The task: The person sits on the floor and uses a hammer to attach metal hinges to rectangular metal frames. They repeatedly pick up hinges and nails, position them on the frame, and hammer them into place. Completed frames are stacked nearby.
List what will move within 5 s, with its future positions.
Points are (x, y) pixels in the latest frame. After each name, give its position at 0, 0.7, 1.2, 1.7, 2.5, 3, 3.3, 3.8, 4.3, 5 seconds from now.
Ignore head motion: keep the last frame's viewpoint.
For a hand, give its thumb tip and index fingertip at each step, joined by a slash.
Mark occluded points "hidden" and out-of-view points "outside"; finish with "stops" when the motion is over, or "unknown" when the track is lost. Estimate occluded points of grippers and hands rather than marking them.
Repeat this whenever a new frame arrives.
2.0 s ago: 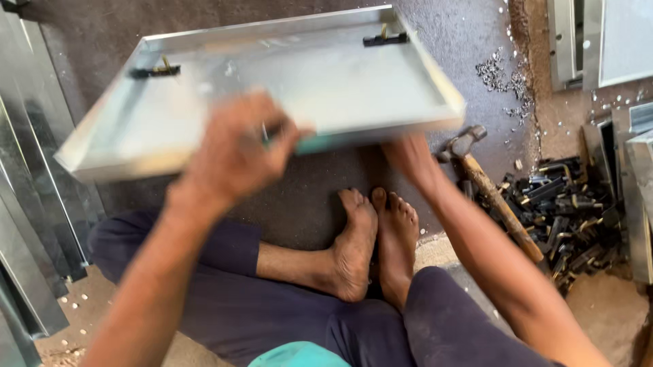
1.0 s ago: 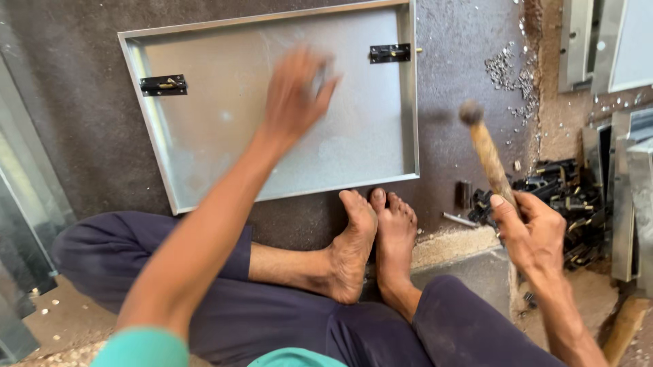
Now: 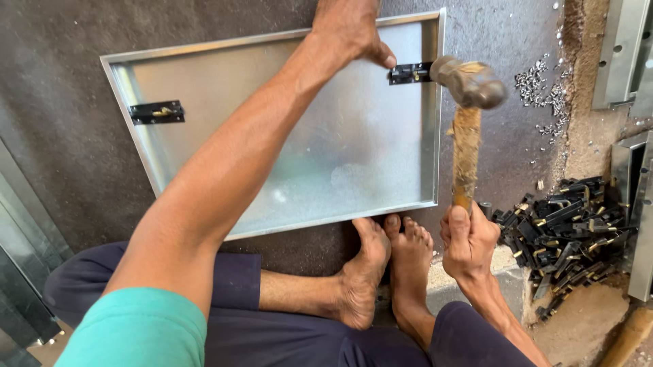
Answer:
metal tray with two black latches: (291, 127) (291, 127) (291, 127) (291, 127) (260, 105) outside outside outside outside hidden
wooden-handled hammer: (466, 138) (428, 146) (525, 114) (465, 165) (451, 145) stops
metal tray with a brown stain: outside outside outside outside outside outside outside outside outside (242, 58)
right hand: (458, 210)/(447, 222) (444, 202)/(440, 223) (502, 224)/(475, 203) (470, 213)/(475, 225) (394, 188)/(379, 173) outside outside outside outside (432, 154)/(413, 148)

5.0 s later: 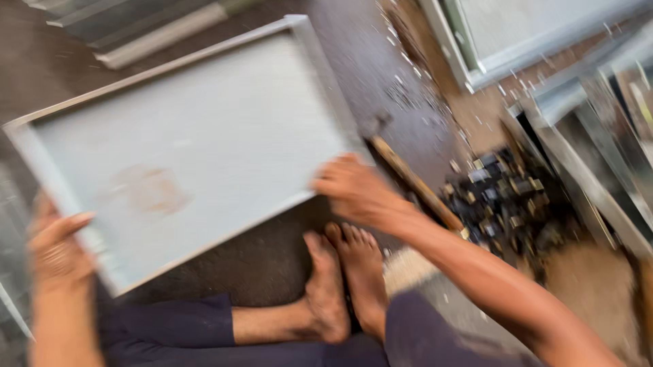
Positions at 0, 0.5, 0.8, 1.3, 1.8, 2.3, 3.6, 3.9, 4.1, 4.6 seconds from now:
metal tray with a brown stain: (189, 153) (181, 179) stops
short metal punch: hidden hidden (309, 197) (298, 202) (272, 197) (248, 193) hidden hidden hidden hidden
left hand: (101, 212)/(78, 165) (323, 200)/(318, 183) (329, 193)/(323, 179) (316, 204)/(306, 189) (307, 208)/(301, 190) (257, 191)/(243, 168) (299, 221)/(293, 202) (276, 276)/(271, 261) (304, 250)/(304, 238) (259, 195)/(243, 170)
right hand: (338, 187)/(320, 186) (525, 233)/(576, 230) (477, 216)/(521, 206) (561, 234)/(582, 233) (479, 210)/(488, 208) (414, 121)/(423, 107) (281, 206)/(280, 201) (273, 218)/(271, 213) (264, 214)/(261, 208) (327, 173)/(326, 168)

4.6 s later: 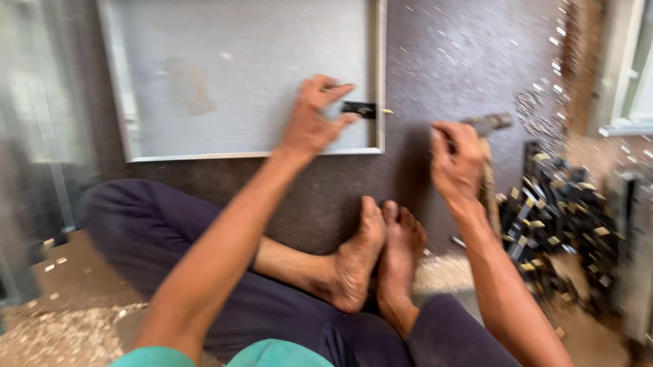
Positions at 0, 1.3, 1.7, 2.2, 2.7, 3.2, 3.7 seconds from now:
wooden-handled hammer: (490, 178) (483, 173) (480, 158) (431, 132) (543, 164) (570, 208) (510, 190)
black latch with brass pin: (359, 109) (387, 101) (388, 105) (392, 107) (386, 104) stops
short metal punch: hidden (354, 105) (359, 108) (368, 107) hidden hidden hidden
left hand: (357, 123)/(354, 89) (390, 112)/(375, 100) (381, 112)/(378, 100) (384, 109)/(378, 106) (400, 145)/(419, 133) (464, 254)/(466, 249) (432, 185)/(441, 177)
right hand: (438, 132)/(438, 127) (483, 205)/(504, 207) (476, 212)/(470, 209) (434, 178)/(432, 199) (522, 217)/(497, 231) (551, 252)/(521, 264) (499, 234)/(481, 250)

